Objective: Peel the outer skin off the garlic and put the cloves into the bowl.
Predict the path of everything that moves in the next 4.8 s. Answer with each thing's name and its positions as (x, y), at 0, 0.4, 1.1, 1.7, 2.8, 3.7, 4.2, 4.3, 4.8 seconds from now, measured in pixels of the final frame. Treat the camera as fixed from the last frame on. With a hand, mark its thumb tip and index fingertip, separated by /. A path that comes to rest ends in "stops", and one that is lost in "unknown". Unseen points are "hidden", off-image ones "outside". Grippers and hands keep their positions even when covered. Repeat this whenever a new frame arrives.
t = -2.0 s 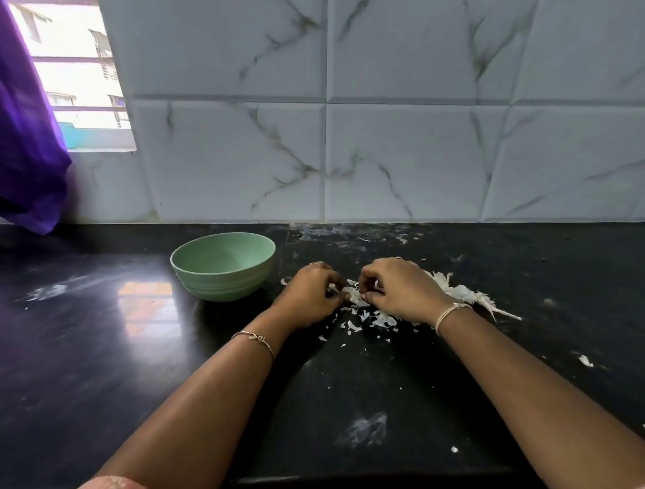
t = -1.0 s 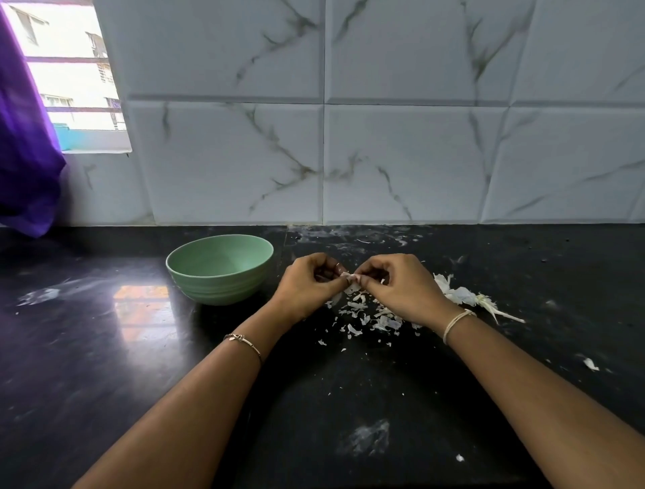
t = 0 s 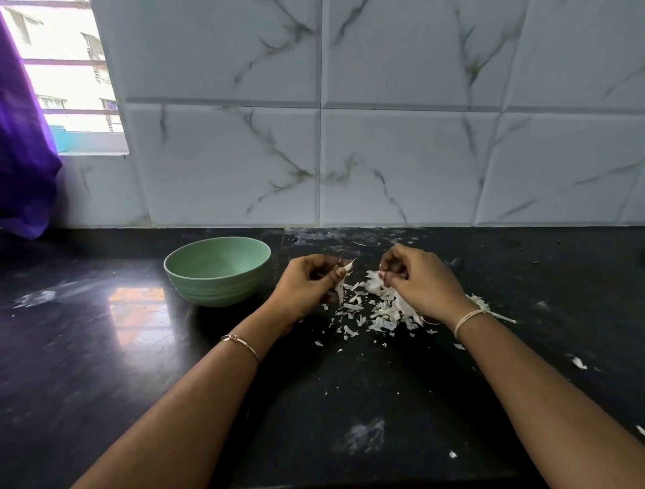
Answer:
small garlic clove: (348, 267) (347, 274) (359, 275) (347, 270) hidden (338, 288) (348, 267) (345, 266) (339, 266)
left hand: (345, 270)/(349, 265) (350, 280)/(345, 271) (355, 278)/(358, 279) (350, 266)/(351, 271) (335, 272)/(332, 284) (319, 294)/(321, 277) (348, 272)/(339, 266) (342, 265)/(337, 262) (335, 261)/(339, 264)
right hand: (381, 272)/(379, 268) (392, 276)/(397, 264) (363, 273)/(363, 269) (366, 273)/(367, 267) (365, 306)/(363, 300) (338, 283)/(336, 283) (343, 263)/(343, 280) (343, 263)/(339, 278) (340, 272)/(338, 269)

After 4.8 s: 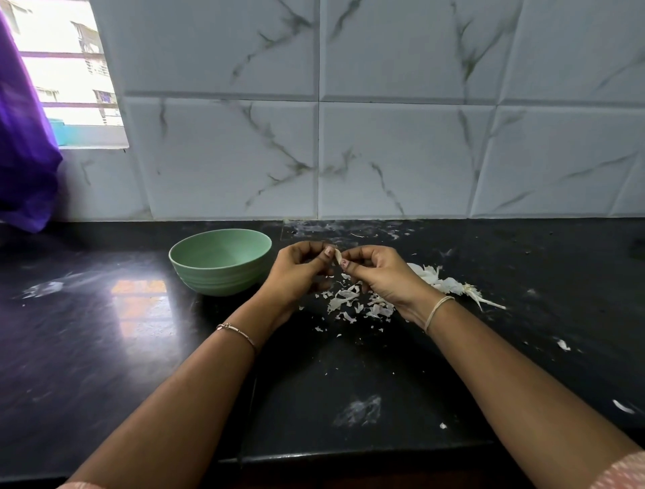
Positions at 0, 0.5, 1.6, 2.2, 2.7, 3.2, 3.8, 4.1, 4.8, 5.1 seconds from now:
small garlic clove: (338, 256) (340, 252) (348, 259) (346, 261) (356, 266) (352, 260) stops
left hand: (334, 251)/(338, 254) (338, 254)/(341, 252) (345, 260)/(346, 263) (344, 263)/(351, 262) (356, 270)/(352, 264) (346, 263)/(346, 263) (344, 267)/(348, 273) (342, 265)/(349, 272) (352, 265)/(345, 264) (354, 264)/(349, 270)
right hand: (339, 262)/(337, 259) (342, 258)/(339, 259) (354, 256)/(349, 257) (377, 271)/(385, 273) (374, 279)/(388, 273) (358, 264)/(352, 256) (360, 267)/(357, 262) (353, 265)/(352, 259) (352, 269)/(352, 264) (356, 264)/(354, 262)

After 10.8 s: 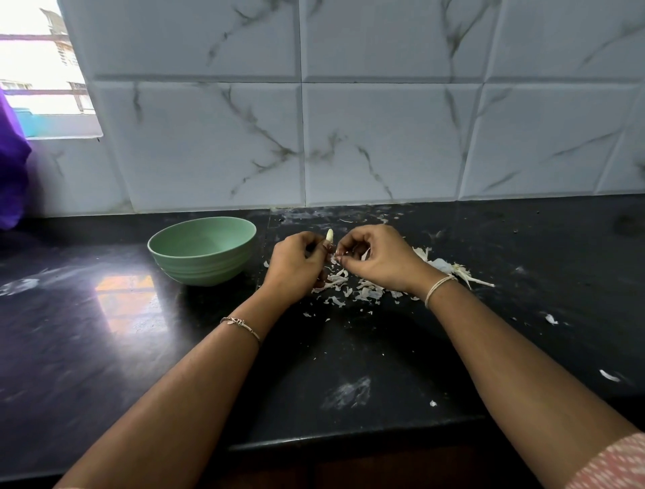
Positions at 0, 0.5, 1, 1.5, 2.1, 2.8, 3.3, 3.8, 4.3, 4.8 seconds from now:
small garlic clove: (330, 237) (346, 250) (345, 250) (344, 245) (336, 249) (337, 243) (361, 233) (380, 217) (378, 217) (369, 224)
left hand: (325, 242)/(329, 249) (346, 256)/(338, 259) (346, 255)/(338, 260) (338, 247)/(339, 255) (327, 251)/(331, 257) (330, 245)/(334, 251) (322, 242)/(328, 254) (364, 250)/(370, 240) (365, 250)/(353, 247) (346, 214)/(355, 236)
right hand: (337, 258)/(337, 256) (390, 247)/(388, 245) (352, 249)/(346, 244) (350, 248)/(349, 243) (341, 247)/(344, 247) (345, 246)/(343, 242) (363, 227)/(357, 232) (383, 223)/(385, 216) (381, 223)/(378, 217) (373, 230)/(369, 222)

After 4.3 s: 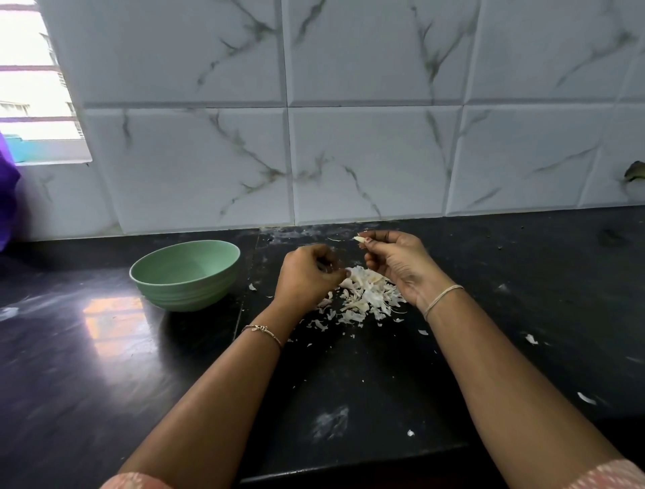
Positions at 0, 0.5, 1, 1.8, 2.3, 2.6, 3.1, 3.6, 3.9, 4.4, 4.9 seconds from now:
small garlic clove: (360, 239) (352, 246) (338, 256) hidden hidden hidden hidden hidden hidden hidden hidden
left hand: (348, 272)/(336, 269) (328, 236)/(338, 257) (340, 258)/(337, 257) (198, 240)/(192, 243) (240, 223)/(232, 226) (309, 269)/(303, 274) (309, 298)/(308, 291) (299, 278)/(300, 274) (314, 295)/(314, 285) (357, 298)/(352, 287) (340, 282)/(338, 273)
right hand: (363, 245)/(359, 239) (355, 252)/(351, 244) (341, 264)/(340, 258) (339, 265)/(344, 271) (337, 285)/(345, 281) (334, 287)/(325, 285) (328, 294)/(325, 287) (344, 267)/(337, 264) (356, 253)/(356, 244) (353, 259)/(354, 256) (359, 254)/(358, 251)

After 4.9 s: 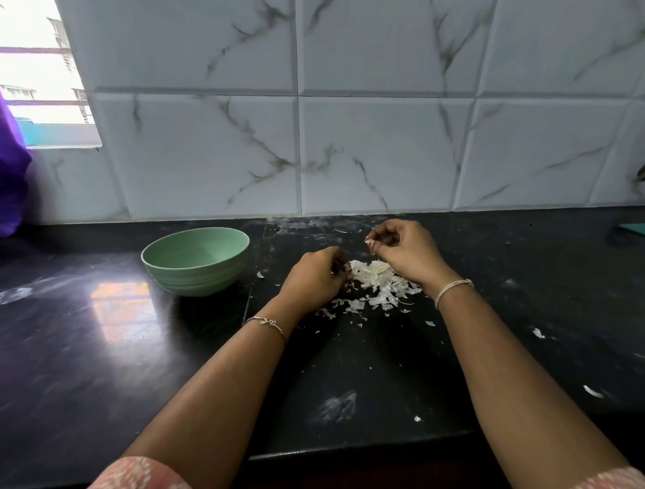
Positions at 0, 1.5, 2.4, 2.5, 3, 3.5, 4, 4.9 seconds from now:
small garlic clove: hidden hidden hidden hidden hidden hidden (333, 253) (341, 241)
left hand: (348, 272)/(346, 263) (288, 223)/(298, 238) (300, 251)/(304, 255) (308, 242)/(307, 264) (295, 264)/(305, 257) (307, 278)/(311, 258) (337, 260)/(327, 253) (334, 234)/(334, 245)
right hand: (368, 245)/(367, 242) (293, 296)/(300, 292) (346, 260)/(342, 255) (345, 262)/(343, 256) (322, 300)/(319, 299) (325, 283)/(321, 283) (331, 251)/(330, 258) (344, 241)/(342, 241)

